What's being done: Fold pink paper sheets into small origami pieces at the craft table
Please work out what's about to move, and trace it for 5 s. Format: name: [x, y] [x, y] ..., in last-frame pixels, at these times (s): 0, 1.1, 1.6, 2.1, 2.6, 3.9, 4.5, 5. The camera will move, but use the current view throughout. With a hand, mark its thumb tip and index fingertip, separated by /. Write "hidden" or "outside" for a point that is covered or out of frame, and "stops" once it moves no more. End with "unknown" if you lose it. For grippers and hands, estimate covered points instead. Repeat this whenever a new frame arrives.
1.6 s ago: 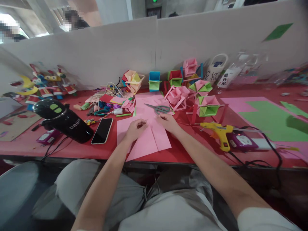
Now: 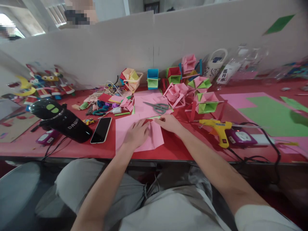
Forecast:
large pink paper sheet: [143, 137] [140, 134] [141, 131] [141, 133] [141, 132] [141, 130] stops
narrow pink paper strip: [157, 133] [152, 129] [154, 125] [153, 127] [154, 126] [154, 122] [156, 123] [159, 119]
right hand: [154, 120]/[162, 125] [154, 122]/[162, 126] [156, 119]/[161, 123] [157, 125]/[162, 127] [159, 126]/[162, 129] [157, 122]/[164, 125] [160, 123]/[165, 126] [161, 119]/[167, 121]

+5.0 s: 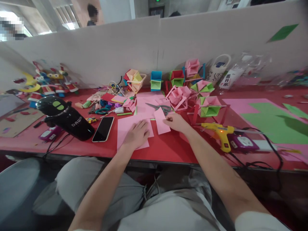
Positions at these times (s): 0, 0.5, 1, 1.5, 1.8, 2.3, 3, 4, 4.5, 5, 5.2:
large pink paper sheet: [144, 130] [144, 130] [143, 136] [147, 127] [151, 121] [150, 119] [148, 121] [149, 121] [151, 122] [149, 121] [145, 123]
narrow pink paper strip: [162, 121] [162, 120] [157, 107] [159, 104] stops
left hand: [148, 131]/[148, 123] [148, 131]/[147, 119] [145, 126]/[146, 122] [147, 123]/[142, 116] [154, 131]/[146, 117] [149, 123]/[146, 116] [145, 123]/[142, 119] [141, 119]/[142, 118] [143, 122]/[143, 119] [136, 115]/[136, 113] [138, 119]/[134, 115]
right hand: [164, 121]/[169, 123] [163, 118]/[163, 120] [161, 113]/[161, 109] [154, 122]/[158, 127] [157, 117]/[160, 122] [157, 117]/[160, 123] [156, 119]/[157, 121] [159, 120]/[156, 118] [159, 120]/[158, 120] [158, 122]/[153, 117] [157, 131]/[150, 121]

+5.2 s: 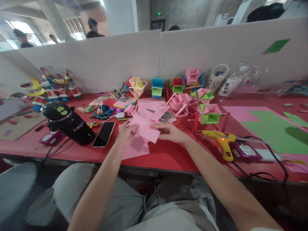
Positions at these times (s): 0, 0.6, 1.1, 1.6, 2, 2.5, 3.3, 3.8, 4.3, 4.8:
large pink paper sheet: [145, 130] [156, 136] [158, 135] [158, 135] [158, 135] [157, 135] [158, 137] [159, 142] stops
left hand: [139, 125]/[135, 121] [151, 128]/[148, 123] [147, 127]/[146, 122] [148, 128]/[147, 122] [148, 127]/[147, 123] [147, 127]/[147, 122] [148, 128]/[147, 122] [150, 132]/[149, 126] [151, 133]/[149, 129] [151, 133]/[149, 130]
right hand: [158, 138]/[150, 127] [153, 131]/[149, 123] [154, 128]/[150, 122] [154, 127]/[150, 123] [154, 127]/[150, 123] [154, 127]/[150, 123] [154, 129]/[151, 126] [155, 126]/[157, 130] [156, 125]/[158, 129] [156, 125]/[156, 127]

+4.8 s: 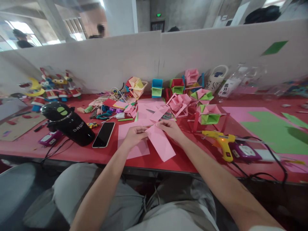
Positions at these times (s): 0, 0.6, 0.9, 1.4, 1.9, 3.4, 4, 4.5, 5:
large pink paper sheet: [160, 142] [160, 143] [160, 143] [160, 142] [157, 142] [149, 132] [144, 127] [144, 126] [157, 137]
left hand: [151, 134]/[150, 130] [151, 133]/[149, 130] [151, 133]/[150, 130] [151, 133]/[150, 131] [149, 133]/[148, 129] [140, 125]/[136, 122] [135, 122]/[132, 120] [134, 122]/[130, 120] [146, 134]/[145, 127]
right hand: [157, 125]/[156, 127] [157, 124]/[157, 128] [157, 124]/[157, 127] [157, 124]/[157, 127] [155, 126]/[163, 132] [154, 128]/[160, 134] [155, 127]/[160, 132] [157, 126]/[157, 130] [156, 129]/[159, 134]

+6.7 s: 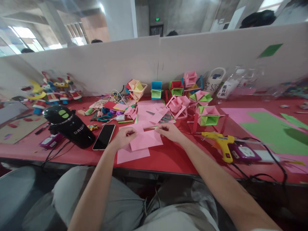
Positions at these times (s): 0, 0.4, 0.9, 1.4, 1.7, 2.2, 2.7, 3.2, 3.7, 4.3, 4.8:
large pink paper sheet: [146, 141] [146, 145] [149, 145] [150, 139] [151, 139] [151, 138] [151, 143] [152, 144] [146, 141] stops
left hand: [138, 134]/[137, 137] [142, 138]/[145, 140] [147, 137]/[149, 139] [139, 134]/[141, 137] [137, 135]/[138, 136] [138, 133]/[139, 135] [146, 135]/[147, 137] [149, 136]/[151, 137] [144, 134]/[145, 136] stops
right hand: [156, 130]/[158, 134] [153, 134]/[154, 137] [151, 135]/[151, 137] [154, 132]/[153, 133] [154, 131]/[154, 133] [154, 131]/[155, 132] [154, 135]/[153, 136] [153, 136]/[152, 137] [155, 134]/[154, 134] [156, 133]/[156, 134] [156, 131]/[155, 131]

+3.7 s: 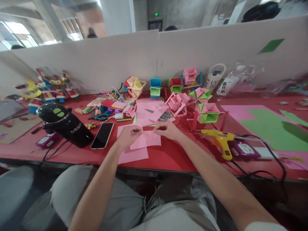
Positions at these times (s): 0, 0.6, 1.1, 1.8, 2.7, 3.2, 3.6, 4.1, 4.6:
large pink paper sheet: [145, 139] [143, 139] [145, 139] [146, 142] [146, 131] [146, 125] [150, 136] [152, 137] [149, 136]
left hand: [142, 132]/[144, 134] [139, 132]/[140, 133] [141, 131]/[142, 134] [142, 135]/[143, 138] [132, 128]/[133, 124] [139, 125]/[138, 126] [147, 133]/[145, 134] [148, 133]/[147, 132] [145, 130]/[147, 125]
right hand: [154, 132]/[153, 133] [155, 131]/[155, 132] [155, 129]/[154, 129] [152, 133]/[152, 135] [158, 125]/[158, 127] [155, 126]/[155, 121] [152, 130]/[156, 132] [152, 130]/[150, 129] [152, 130]/[149, 128]

